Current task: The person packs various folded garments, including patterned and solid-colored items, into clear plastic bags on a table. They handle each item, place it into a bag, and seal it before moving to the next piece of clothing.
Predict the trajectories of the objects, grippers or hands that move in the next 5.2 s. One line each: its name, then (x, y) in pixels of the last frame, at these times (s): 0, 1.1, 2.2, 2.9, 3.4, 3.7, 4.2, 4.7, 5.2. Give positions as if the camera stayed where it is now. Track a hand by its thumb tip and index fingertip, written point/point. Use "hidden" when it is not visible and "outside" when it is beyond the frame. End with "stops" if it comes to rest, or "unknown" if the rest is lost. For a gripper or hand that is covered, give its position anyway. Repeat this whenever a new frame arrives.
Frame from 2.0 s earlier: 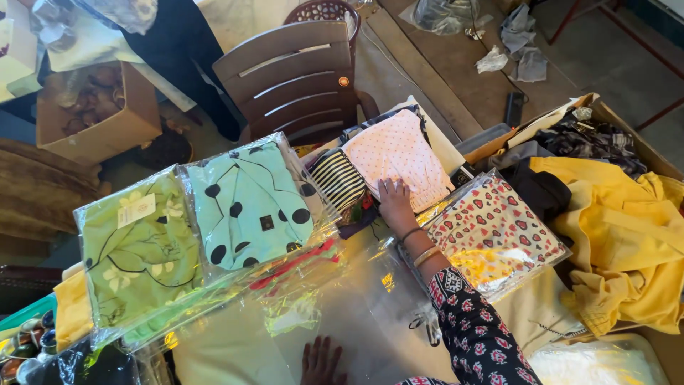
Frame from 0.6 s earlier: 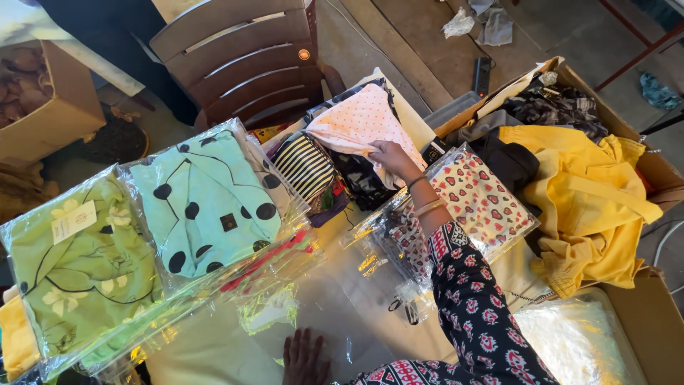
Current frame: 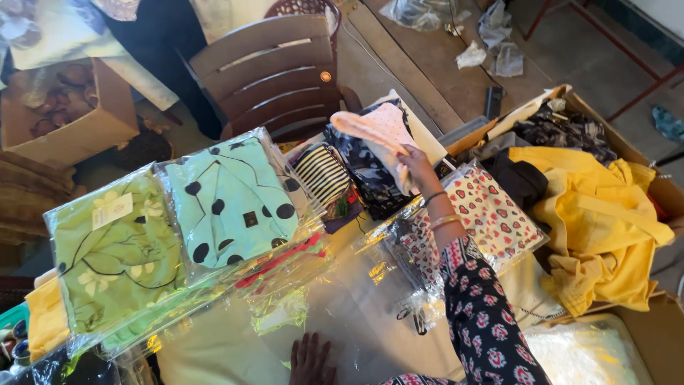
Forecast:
pink dotted garment with black drawstring: (379, 139) (337, 315) (320, 346) (315, 340) (317, 339) (317, 346) (319, 344) (318, 349) (348, 336)
left hand: (336, 366)/(328, 339) (329, 349)/(322, 329) outside/(300, 370) outside/(345, 380) outside/(348, 384) outside outside/(288, 381) (326, 377)/(314, 358) (339, 384)/(327, 365)
right hand: (397, 154)/(394, 145) (355, 382)/(340, 367) (390, 380)/(398, 371) (417, 342)/(423, 340) (391, 377)/(396, 366) (386, 368)/(385, 362) (353, 345)/(359, 317) (337, 366)/(333, 340) (357, 346)/(360, 321)

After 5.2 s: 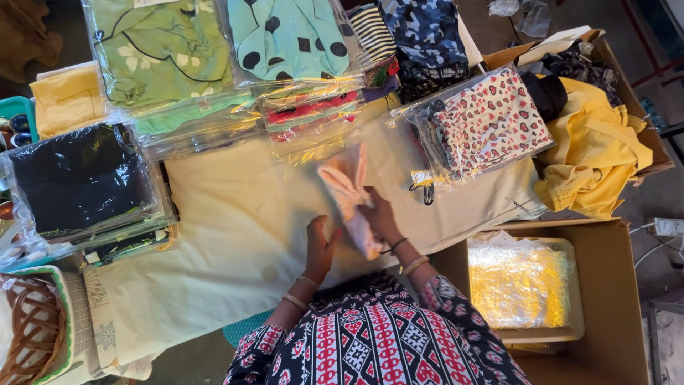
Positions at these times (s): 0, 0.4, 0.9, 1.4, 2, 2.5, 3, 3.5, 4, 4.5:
pink dotted garment with black drawstring: (352, 199) (425, 219) (436, 242) (391, 248) (386, 250) (360, 210) (358, 203) (342, 187) stops
clear plastic bag: (326, 198) (327, 182) (337, 189) (336, 183) (351, 179) (351, 188) (348, 187) (344, 176) (341, 164) (341, 168)
left hand: (339, 231)/(328, 218) (341, 224)/(329, 198) (359, 252)/(355, 230) (355, 238)/(356, 227) (369, 230)/(372, 215) (387, 249)/(397, 228) (384, 253)/(392, 231) (384, 256)/(392, 238) (383, 257)/(395, 237) (384, 262)/(392, 236)
right hand: (359, 207)/(365, 189) (428, 228)/(433, 211) (443, 256)/(450, 241) (416, 275)/(415, 258) (407, 277)/(405, 258) (376, 247)/(377, 228) (369, 239)/(369, 214) (335, 216)/(331, 187) (325, 187)/(328, 162) (337, 166)/(359, 137)

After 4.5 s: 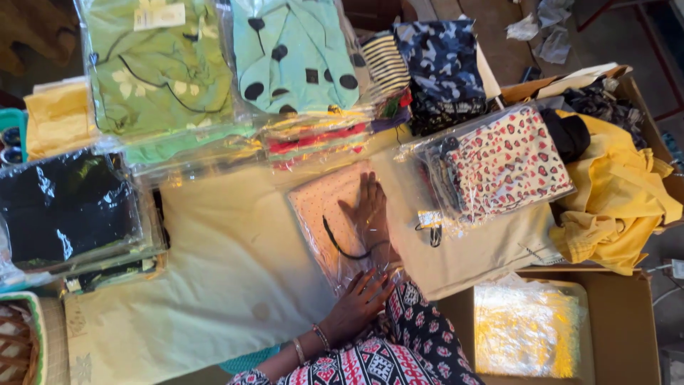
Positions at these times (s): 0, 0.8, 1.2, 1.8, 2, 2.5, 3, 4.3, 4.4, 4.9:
pink dotted garment with black drawstring: (340, 220) (349, 219) (348, 222) (351, 228) (349, 242) (505, 162) (513, 158) (512, 165) stops
clear plastic bag: (341, 225) (355, 231) (352, 232) (355, 238) (356, 254) (506, 168) (505, 164) (498, 171) stops
left hand: (382, 311)/(392, 285) (336, 295)/(325, 283) (341, 297)/(336, 289) (336, 276)/(326, 255) (320, 280)/(316, 247) (426, 167)/(440, 134) (466, 165)/(480, 140) (356, 285)/(358, 254) (356, 284)/(357, 254) (365, 272)/(370, 249)
right hand: (341, 201)/(366, 173) (433, 280)/(443, 267) (396, 267)/(409, 240) (384, 257)/(392, 236) (378, 264)/(387, 239) (483, 218)/(503, 209) (459, 202)/(478, 199) (433, 330)/(455, 319) (432, 345)/(455, 336) (452, 363)/(463, 363)

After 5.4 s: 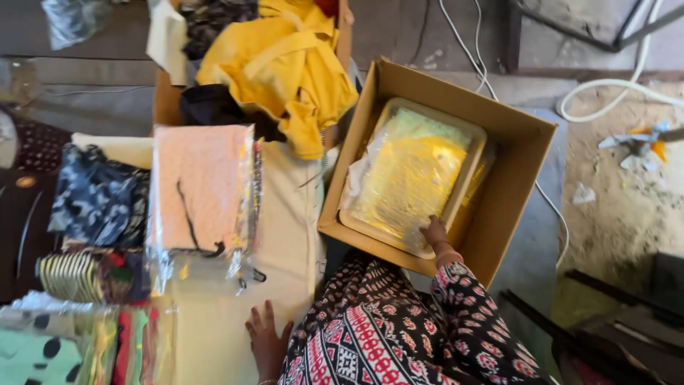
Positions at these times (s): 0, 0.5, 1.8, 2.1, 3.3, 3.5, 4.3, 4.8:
clear plastic bag: (406, 176) (415, 168) (343, 224) (243, 289) (251, 334) (253, 328) (254, 322) (254, 322)
left hand: (293, 323)/(267, 300) (295, 315)/(271, 291) (272, 303)/(279, 284) (247, 345)/(215, 326) (297, 352)/(271, 341) (287, 351)/(273, 344) (266, 354)/(241, 346) (266, 351)/(238, 341)
right hand: (418, 228)/(430, 215) (415, 199)/(429, 201) (359, 200)/(348, 200) (248, 272)/(246, 267) (287, 295)/(275, 289) (292, 292)/(284, 288) (274, 318)/(262, 315) (147, 230)/(121, 219)

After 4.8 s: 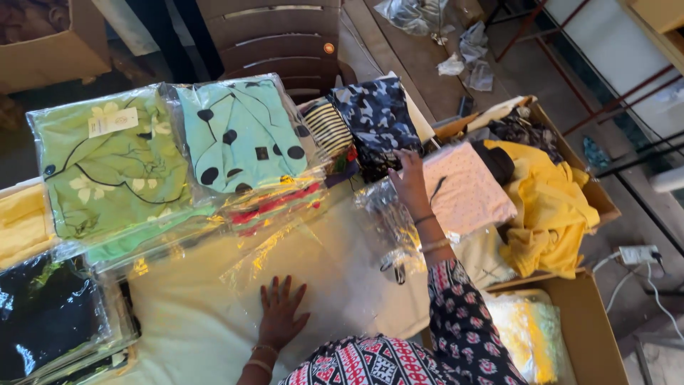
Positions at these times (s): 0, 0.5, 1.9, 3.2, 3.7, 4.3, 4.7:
folded yellow garment: (24, 225) (24, 225) (24, 225) (57, 226) (60, 239) outside (162, 313)
left hand: (309, 315)/(305, 283) (315, 317)/(309, 287) (73, 309)/(72, 306) (17, 223)/(24, 208) (21, 246)/(36, 230) outside (107, 365)/(121, 314)
right hand: (388, 172)/(394, 152) (355, 153)/(365, 133) (281, 294)/(282, 287) (292, 305)/(292, 299) (293, 307)/(295, 300) (284, 300)/(279, 291) (273, 296)/(276, 285)

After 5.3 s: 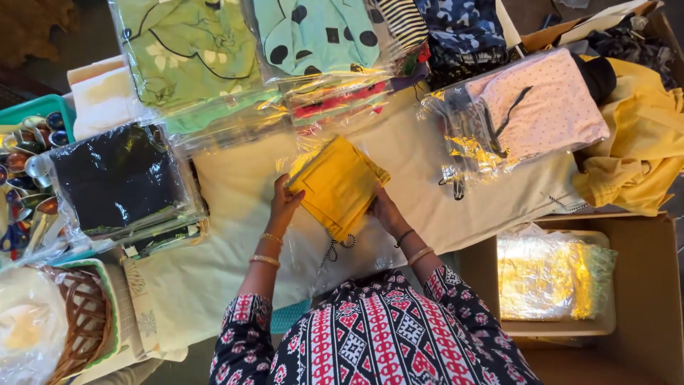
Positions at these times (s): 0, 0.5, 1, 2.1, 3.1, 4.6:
clear plastic bag: (347, 230) (347, 230) (347, 230) (333, 183) (332, 203) (380, 172)
folded yellow garment: (339, 186) (334, 196) (344, 186) (417, 218) (375, 217) (373, 199)
left hand: (305, 194)/(289, 176) (324, 228)/(309, 196) (333, 208)/(329, 187) (367, 234)/(368, 216) (369, 211)/(366, 208) (345, 224)/(332, 211)
right hand: (375, 184)/(361, 180) (382, 180)/(374, 175) (349, 205)/(356, 196) (420, 232)/(420, 218) (393, 249)/(384, 232) (385, 222)/(377, 208)

